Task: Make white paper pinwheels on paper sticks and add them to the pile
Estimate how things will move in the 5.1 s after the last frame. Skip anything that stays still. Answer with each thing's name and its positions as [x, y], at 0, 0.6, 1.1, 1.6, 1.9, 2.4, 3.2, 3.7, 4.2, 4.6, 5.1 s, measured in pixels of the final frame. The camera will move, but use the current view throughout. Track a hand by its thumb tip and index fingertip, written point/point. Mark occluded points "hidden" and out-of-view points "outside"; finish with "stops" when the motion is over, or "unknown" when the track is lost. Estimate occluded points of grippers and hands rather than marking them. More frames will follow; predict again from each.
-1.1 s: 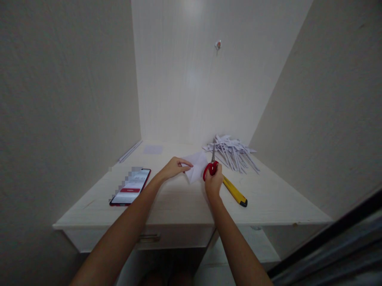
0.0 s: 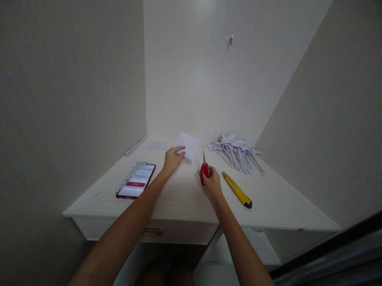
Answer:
red-handled scissors: [204, 165] [211, 168] [203, 169] [210, 166] [199, 176] [196, 178] stops
left hand: [185, 152]/[186, 148] [184, 152]/[181, 147] [184, 152]/[182, 145] [184, 151]/[182, 145] [183, 148]/[180, 143] [183, 153]/[181, 147] [186, 155]/[185, 149] stops
right hand: [199, 170]/[204, 166] [210, 164]/[206, 169] [199, 170]/[198, 170] [216, 167]/[201, 166] [209, 170]/[190, 181] [205, 175]/[188, 186] [204, 173]/[186, 183] stops

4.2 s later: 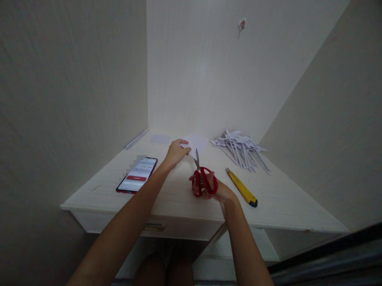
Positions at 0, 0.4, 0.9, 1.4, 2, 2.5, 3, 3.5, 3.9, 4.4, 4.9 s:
white paper square: [195, 145] [195, 144] [195, 143] [195, 142] [195, 141] [194, 140] [195, 141] [194, 141] [194, 141] [192, 142] [190, 157]
left hand: [190, 149]/[189, 143] [190, 149]/[189, 143] [191, 149]/[189, 143] [190, 149]/[189, 142] [190, 149]/[188, 141] [189, 148]/[187, 141] [189, 148]/[188, 141] [188, 148]/[187, 142] [188, 148]/[187, 142] [187, 149]/[186, 142] [186, 156]/[185, 156]
right hand: [210, 169]/[190, 179] [210, 170]/[190, 180] [209, 168]/[192, 179] [209, 166]/[192, 180] [206, 167]/[195, 181] [204, 167]/[196, 181] [203, 166]/[198, 182] [199, 167]/[197, 181] stops

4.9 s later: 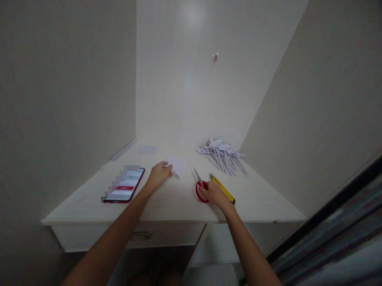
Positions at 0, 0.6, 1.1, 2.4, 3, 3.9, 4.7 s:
white paper square: [175, 165] [175, 194] [173, 198] [173, 198] [174, 198] [182, 193] [180, 193]
red-handled scissors: [191, 178] [198, 180] [202, 182] stops
left hand: [172, 164]/[171, 164] [165, 192]/[170, 182] [169, 213]/[171, 211] [169, 200]/[174, 195] [168, 201]/[175, 198] [178, 199]/[178, 196] [176, 200]/[178, 195]

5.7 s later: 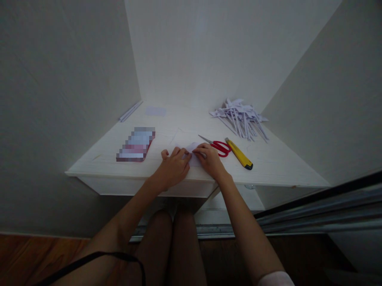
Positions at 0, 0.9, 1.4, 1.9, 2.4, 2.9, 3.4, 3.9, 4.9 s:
left hand: [188, 163]/[193, 156] [185, 162]/[191, 156] [185, 161]/[190, 157] [179, 156]/[186, 149] [177, 156]/[191, 155] [187, 156]/[192, 155] [186, 157]/[193, 157] stops
right hand: [197, 153]/[191, 153] [196, 154]/[190, 155] [196, 154]/[190, 155] [200, 157]/[191, 155] [199, 155]/[191, 154] [202, 149]/[193, 151] [216, 148]/[208, 147] [209, 155]/[206, 152] [196, 153]/[193, 151]

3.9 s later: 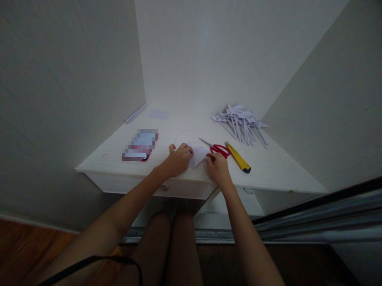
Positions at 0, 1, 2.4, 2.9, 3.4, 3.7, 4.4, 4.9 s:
left hand: [186, 159]/[194, 159] [185, 159]/[194, 156] [181, 156]/[191, 152] [184, 160]/[186, 152] [188, 161]/[190, 159] [191, 158]/[196, 154] [189, 153]/[189, 154] [191, 153]/[193, 155]
right hand: [209, 157]/[206, 155] [197, 155]/[194, 153] [195, 155]/[192, 156] [197, 151]/[193, 157] [198, 149]/[194, 155] [199, 149]/[197, 157] [199, 147]/[195, 154] [199, 148]/[196, 154]

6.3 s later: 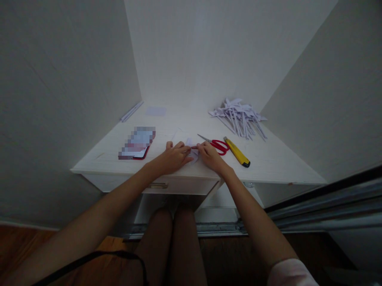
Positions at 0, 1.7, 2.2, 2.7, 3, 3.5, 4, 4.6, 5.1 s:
yellow utility knife: [237, 153] [237, 153] [237, 153] [240, 147] [251, 127] [232, 129] [216, 136] [216, 139] [217, 145]
right hand: [197, 144]/[193, 151] [184, 133]/[192, 154] [222, 125]/[221, 134] [234, 143]/[235, 134] [252, 118]/[243, 121] [223, 127]/[215, 130] [201, 142]/[197, 143] [200, 146]/[196, 145] [198, 150]/[196, 149]

